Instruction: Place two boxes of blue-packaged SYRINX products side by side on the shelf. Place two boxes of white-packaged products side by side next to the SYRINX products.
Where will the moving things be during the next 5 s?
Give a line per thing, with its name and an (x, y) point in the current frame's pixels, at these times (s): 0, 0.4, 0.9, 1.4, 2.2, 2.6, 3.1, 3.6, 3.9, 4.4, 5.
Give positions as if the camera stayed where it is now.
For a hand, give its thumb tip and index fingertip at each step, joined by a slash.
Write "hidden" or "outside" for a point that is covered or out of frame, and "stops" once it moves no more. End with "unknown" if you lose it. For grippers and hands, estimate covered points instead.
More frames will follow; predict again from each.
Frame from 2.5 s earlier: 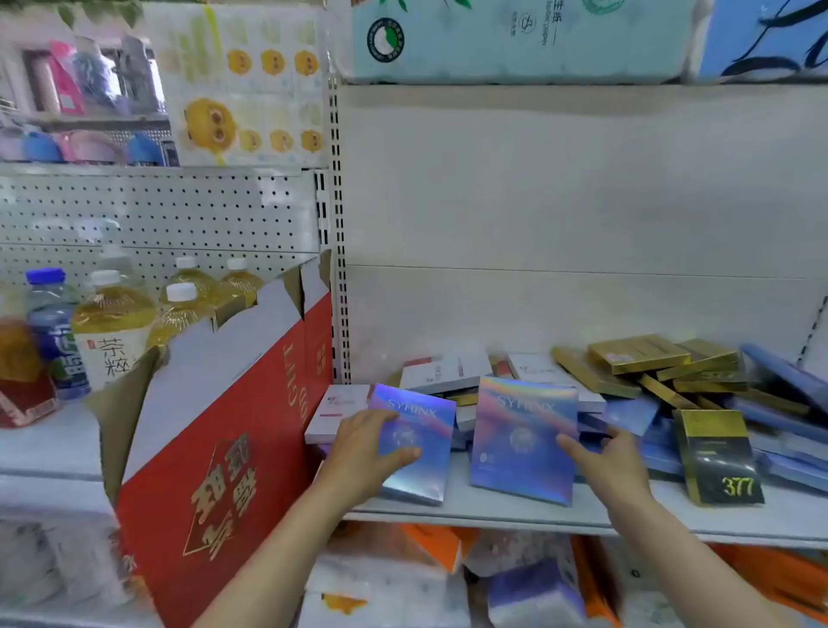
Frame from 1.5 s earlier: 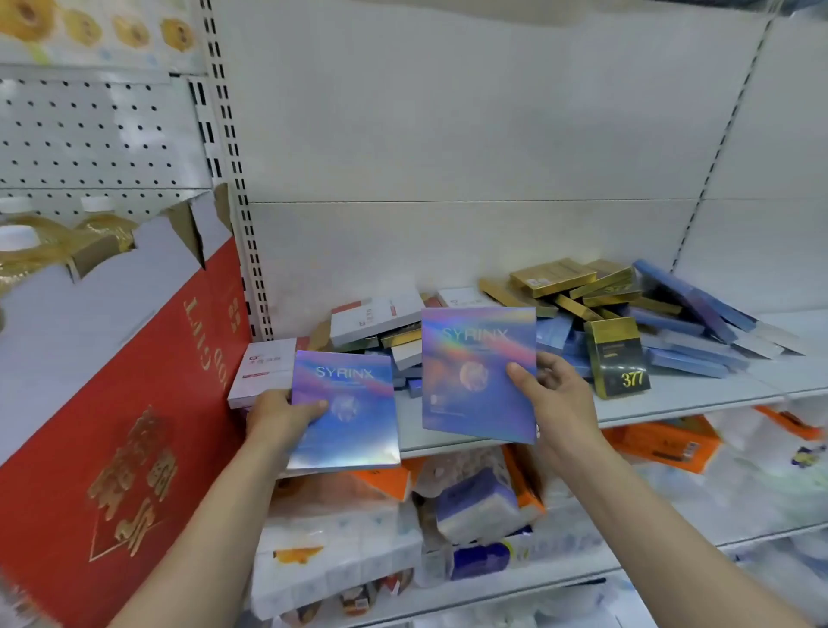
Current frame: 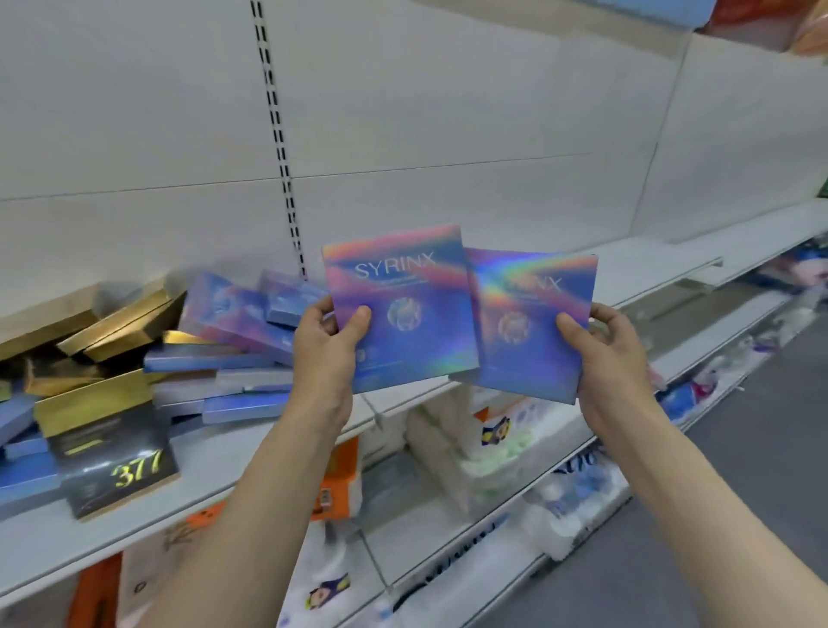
blue holographic SYRINX box: (401, 308) (435, 240) (421, 247) (423, 265) (514, 236) (502, 250) (499, 250) (489, 253) stops
blue holographic SYRINX box: (527, 324) (526, 248) (479, 258) (451, 266) (463, 258) (458, 264) (453, 263) stops
left hand: (364, 310)/(350, 298) (407, 244)/(397, 238) (404, 248)/(389, 245) (425, 260)/(410, 264) (477, 248)/(458, 225) (471, 267)/(449, 227) (466, 266)/(445, 227) (472, 241)/(439, 216) (437, 229)/(404, 205) (324, 391)/(241, 357) outside
right hand: (560, 317)/(576, 308) (553, 236)/(560, 230) (497, 250)/(500, 244) (465, 257)/(469, 255) (525, 218)/(521, 215) (512, 233)/(509, 229) (504, 235)/(510, 227) (514, 207)/(519, 195) (467, 199)/(453, 186) (363, 334)/(329, 302) outside

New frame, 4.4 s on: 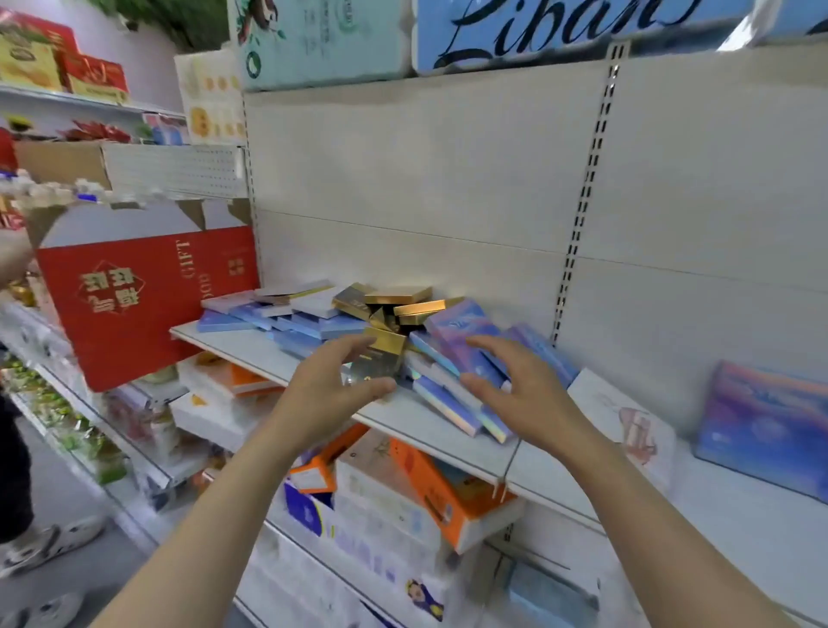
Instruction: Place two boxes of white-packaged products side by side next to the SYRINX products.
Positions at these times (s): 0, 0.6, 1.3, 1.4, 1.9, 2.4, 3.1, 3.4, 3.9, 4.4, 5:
white box with red corner: (294, 291) (294, 291) (294, 291) (294, 291) (285, 296) (284, 278) (289, 291) (291, 301) (288, 299) (328, 305) (605, 448)
white box with red corner: (323, 302) (323, 302) (323, 302) (323, 302) (323, 302) (323, 302) (318, 301) (322, 305) (311, 293) (365, 314) (744, 560)
left hand: (394, 380)/(379, 335) (241, 345)/(237, 324) (240, 290)/(246, 285) (243, 291)/(250, 287) (252, 288)/(254, 280) (256, 283)/(254, 275) (262, 285)/(261, 268) (259, 292)/(269, 277) (256, 291)/(266, 275) (296, 304)/(295, 276) (544, 432)/(556, 385)
right hand: (463, 375)/(464, 342) (280, 343)/(287, 322) (272, 282)/(290, 274) (268, 290)/(284, 288) (262, 297)/(289, 273) (263, 275)/(281, 273) (298, 299)/(329, 293) (297, 307)/(339, 297) (306, 283)/(314, 284) (358, 310)/(372, 311) (751, 584)/(817, 592)

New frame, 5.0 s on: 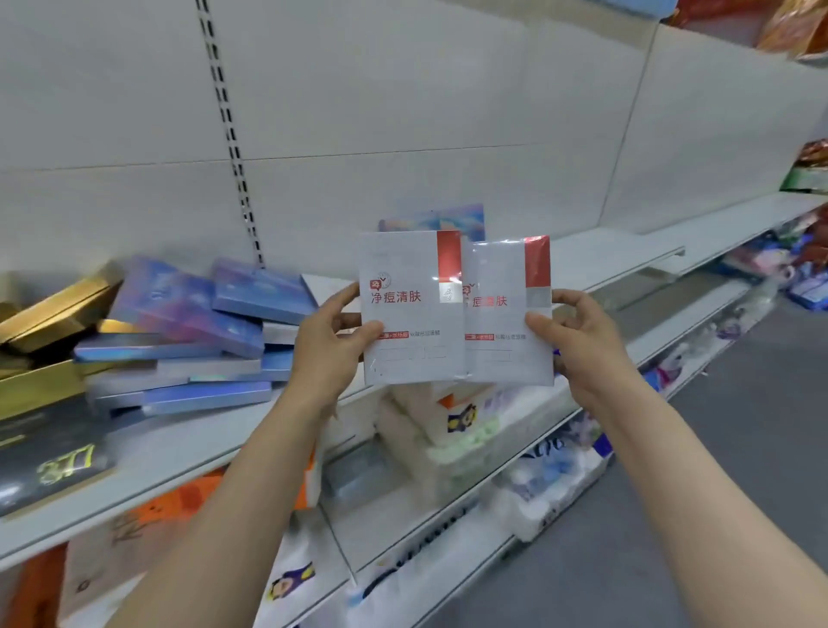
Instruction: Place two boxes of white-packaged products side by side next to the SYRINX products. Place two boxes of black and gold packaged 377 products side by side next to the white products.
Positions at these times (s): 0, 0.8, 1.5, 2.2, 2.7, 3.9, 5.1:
white box with red corner: (413, 307) (527, 235) (507, 236) (513, 221) (507, 233) (558, 215) hidden
white box with red corner: (507, 311) (568, 236) (519, 229) (531, 216) (531, 216) hidden hidden
left hand: (379, 325)/(366, 280) (513, 243)/(508, 226) (502, 247)/(494, 232) (505, 228)/(497, 212) (476, 237)/(462, 207) (540, 229)/(512, 223) outside
right hand: (527, 315)/(542, 298) (583, 234)/(587, 226) (530, 229)/(531, 221) (523, 209)/(518, 206) (517, 222)/(520, 215) (562, 208)/(548, 207) outside/(75, 618)

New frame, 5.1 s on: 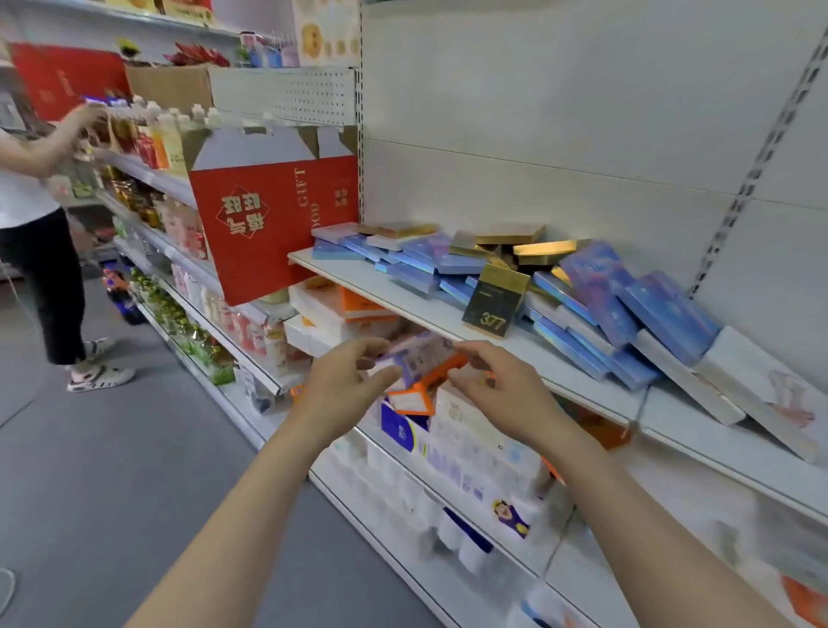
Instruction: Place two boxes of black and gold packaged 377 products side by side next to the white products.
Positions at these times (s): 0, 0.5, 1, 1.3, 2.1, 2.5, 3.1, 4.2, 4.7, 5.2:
black and gold 377 box: (411, 230) (411, 230) (411, 230) (399, 238) (406, 221) (393, 227) (402, 231) outside outside outside
black and gold 377 box: (382, 229) (382, 229) (382, 229) (382, 229) (369, 233) (361, 240) (357, 224) outside outside outside
left hand: (396, 366)/(388, 344) (349, 242)/(346, 233) (348, 221)/(352, 216) (360, 225)/(370, 219) (357, 222)/(359, 231) (350, 228)/(340, 220) (342, 213)/(338, 201) (824, 416)/outside outside outside
right hand: (452, 368)/(451, 344) (383, 238)/(390, 230) (383, 222)/(390, 228) (378, 227)/(410, 226) (402, 213)/(398, 212) (388, 214)/(396, 215) (398, 225)/(409, 217) outside outside outside

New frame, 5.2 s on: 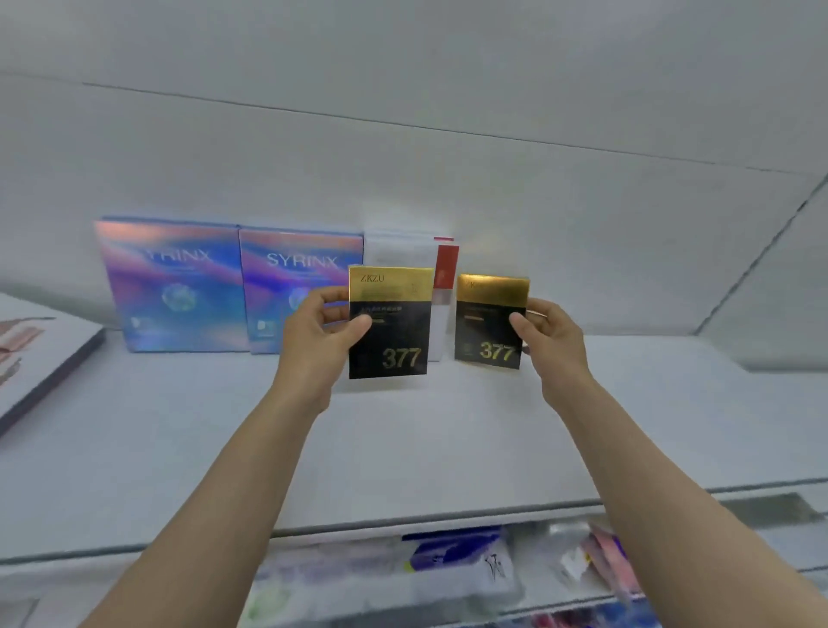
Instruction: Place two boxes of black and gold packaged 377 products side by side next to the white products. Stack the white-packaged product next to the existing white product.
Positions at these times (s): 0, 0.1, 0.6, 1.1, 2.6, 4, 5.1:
black and gold 377 box: (490, 321) (490, 315) (514, 299) (514, 299) hidden hidden hidden
black and gold 377 box: (389, 321) (403, 324) (469, 309) (500, 312) (480, 309) stops
left hand: (367, 316)/(354, 293) (378, 319)/(366, 297) (442, 303)/(430, 280) (441, 290)/(419, 232) (411, 251)/(371, 204) unknown
right hand: (517, 311)/(521, 301) (511, 306)/(514, 296) (496, 288)/(492, 279) (511, 301)/(524, 290) (497, 217)/(504, 191) unknown

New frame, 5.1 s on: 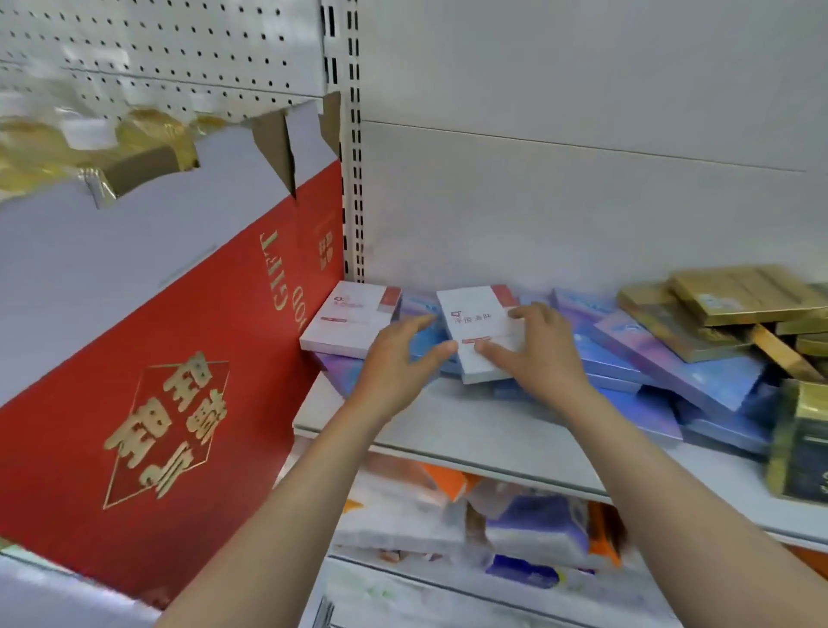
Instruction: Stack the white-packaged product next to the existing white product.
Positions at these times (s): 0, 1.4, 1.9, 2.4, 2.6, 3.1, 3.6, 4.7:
white box with red corner: (481, 331) (442, 334) (532, 420) outside outside hidden outside outside
white box with red corner: (351, 319) (351, 376) (394, 388) (806, 506) outside outside outside outside
left hand: (450, 343)/(435, 316) (365, 395)/(288, 365) (365, 411)/(341, 391) (767, 527)/(769, 512) outside outside outside outside
right hand: (481, 346)/(509, 321) (455, 318)/(468, 302) (562, 405)/(582, 392) outside outside unknown

